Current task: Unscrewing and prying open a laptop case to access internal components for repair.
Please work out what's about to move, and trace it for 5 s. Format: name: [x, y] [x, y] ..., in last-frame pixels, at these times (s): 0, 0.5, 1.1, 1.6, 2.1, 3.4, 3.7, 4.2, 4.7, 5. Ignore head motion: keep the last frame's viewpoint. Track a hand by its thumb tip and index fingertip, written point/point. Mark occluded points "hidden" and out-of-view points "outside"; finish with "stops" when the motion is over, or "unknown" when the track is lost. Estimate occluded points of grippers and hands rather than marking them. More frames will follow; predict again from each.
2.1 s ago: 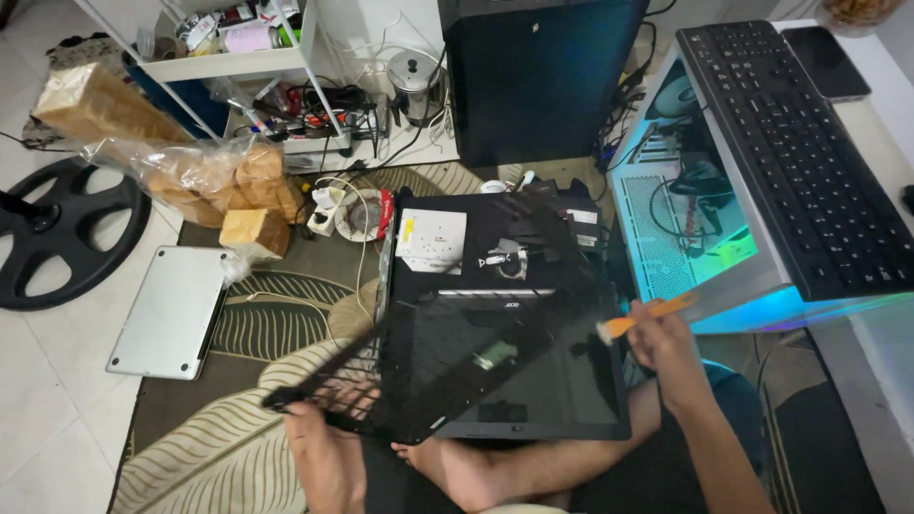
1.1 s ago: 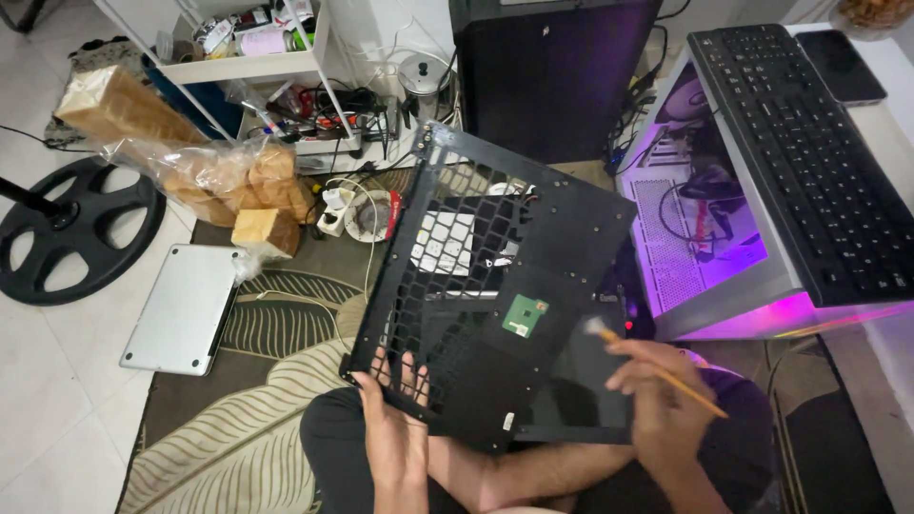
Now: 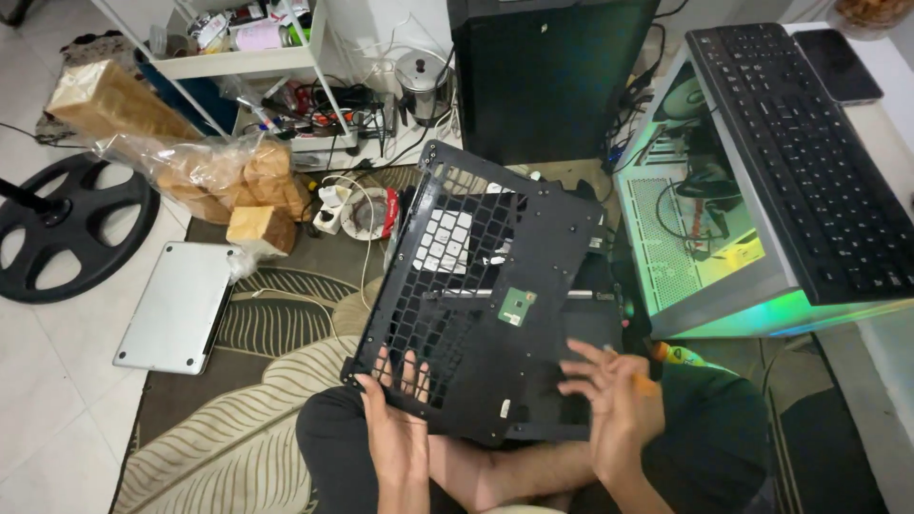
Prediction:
black laptop keyboard frame: [474, 290] [617, 256] [447, 347] [542, 388] [476, 366] [385, 333] [472, 355] [479, 338] [512, 362] [528, 354]
small orange brush: [640, 381] [653, 369] [557, 428] [633, 297] [591, 334] [615, 392] [645, 352] [552, 427] [549, 372] [522, 368]
left hand: [358, 383]/[384, 352] [469, 383]/[436, 341] [439, 388]/[453, 350] [539, 448]/[547, 411] [492, 429]/[488, 380] [390, 380]/[375, 344] [444, 396]/[440, 353] [467, 394]/[474, 351] [477, 419]/[486, 403] [523, 430]/[532, 409]
right hand: [625, 363]/[605, 366] [592, 369]/[626, 377] [562, 442]/[524, 405] [619, 288]/[627, 292] [580, 344]/[573, 355] [608, 391]/[605, 386] [640, 356]/[634, 359] [544, 432]/[540, 431] [550, 378]/[539, 379] [524, 380]/[513, 382]

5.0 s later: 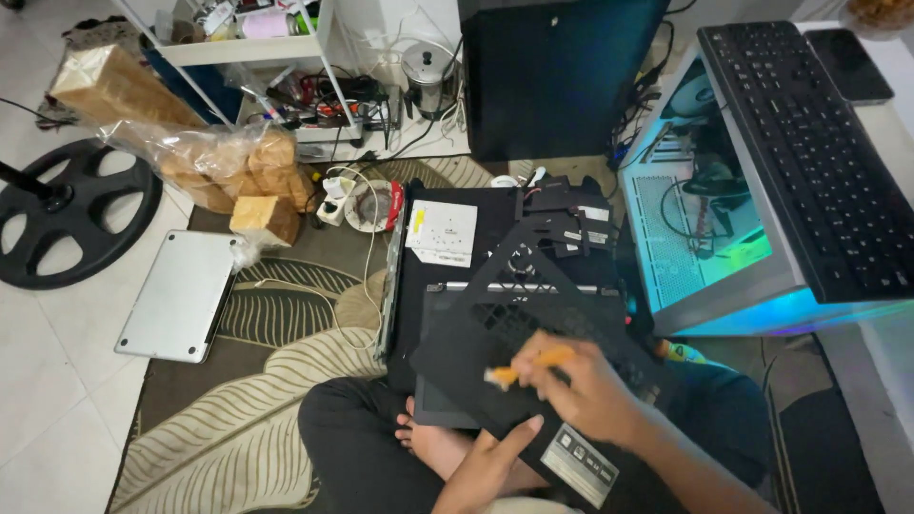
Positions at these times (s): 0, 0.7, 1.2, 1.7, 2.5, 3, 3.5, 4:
black laptop keyboard frame: [536, 350] [488, 338] [562, 364] [584, 387] [512, 365] [513, 354] [504, 355] [503, 356]
small orange brush: [531, 364] [561, 396] [679, 405] [666, 405] [650, 406] [644, 401] [628, 403] [625, 402]
left hand: [529, 425]/[538, 405] [473, 413]/[470, 383] [555, 480]/[546, 361] [601, 478]/[618, 408] [483, 396]/[488, 363] [514, 412]/[485, 357] [520, 418]/[498, 378] [515, 408]/[499, 367]
right hand: [533, 376]/[521, 378] [564, 396]/[559, 397] [657, 424]/[642, 433] unknown

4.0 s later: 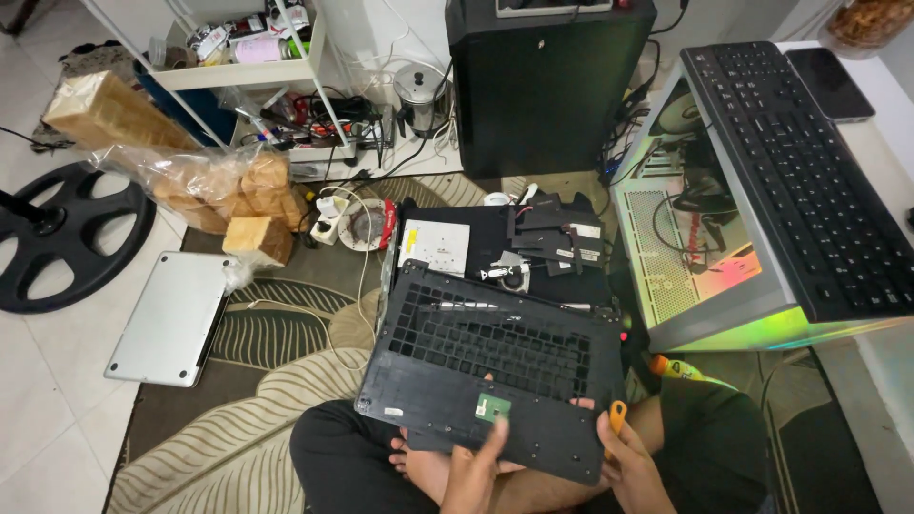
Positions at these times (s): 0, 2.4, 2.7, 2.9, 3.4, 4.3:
black laptop keyboard frame: [493, 374] hidden [539, 381] [530, 392] [515, 381] [507, 381]
small orange brush: [617, 418] hidden [679, 401] [667, 411] [644, 361] [538, 301]

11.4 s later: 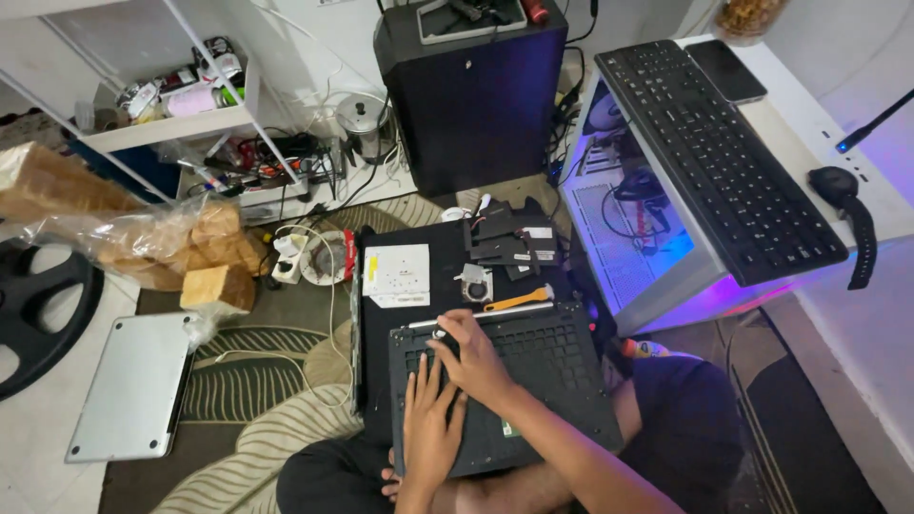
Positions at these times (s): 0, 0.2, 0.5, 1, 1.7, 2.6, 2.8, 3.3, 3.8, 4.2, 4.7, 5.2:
black and white screwdriver: [444, 338] [441, 338] [444, 340] [545, 313] [517, 316] [505, 323] [504, 323] [505, 318] [533, 309] [608, 296] [600, 300] [591, 301]
left hand: [462, 399]/[460, 376] [462, 402]/[459, 377] [463, 403]/[460, 375] [458, 397]/[458, 366] [463, 384]/[454, 351] stops
right hand: [435, 346]/[445, 317] [435, 348]/[442, 322] [439, 349]/[445, 323] [527, 327]/[567, 293] [501, 330]/[531, 295] [494, 334]/[513, 302] [495, 332]/[512, 300] [496, 332]/[514, 301] [519, 323]/[547, 285] [590, 308]/[637, 277] [580, 312]/[625, 283] [577, 316]/[600, 289]

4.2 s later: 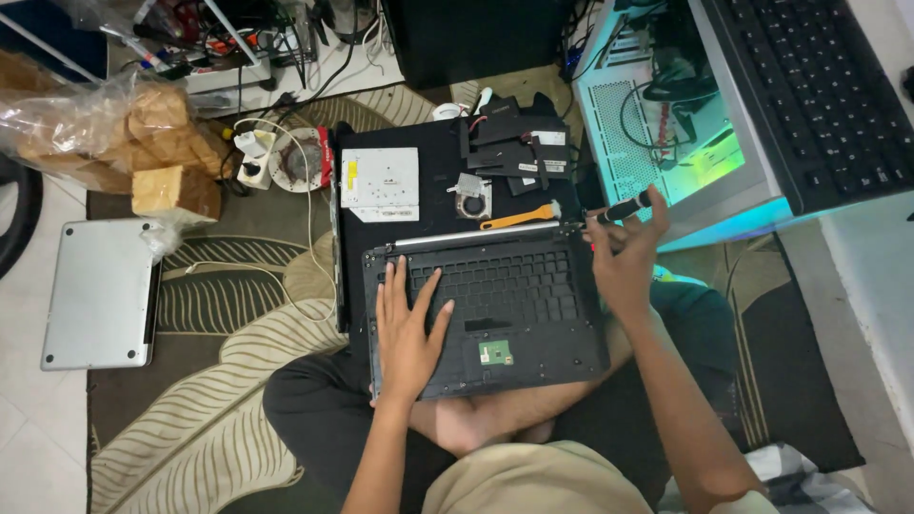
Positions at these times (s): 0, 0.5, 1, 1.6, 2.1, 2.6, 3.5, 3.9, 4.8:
black and white screwdriver: [618, 211] [607, 215] [597, 216] [599, 215] [597, 215] [588, 216] [628, 318] [623, 316] [619, 313]
right hand: [595, 224]/[656, 190] [582, 228]/[639, 196] [579, 232]/[609, 203] [581, 231]/[627, 192] [575, 231]/[575, 221] [569, 232]/[605, 187] [607, 325]/[662, 299] [601, 325]/[645, 302] [598, 326]/[643, 288]

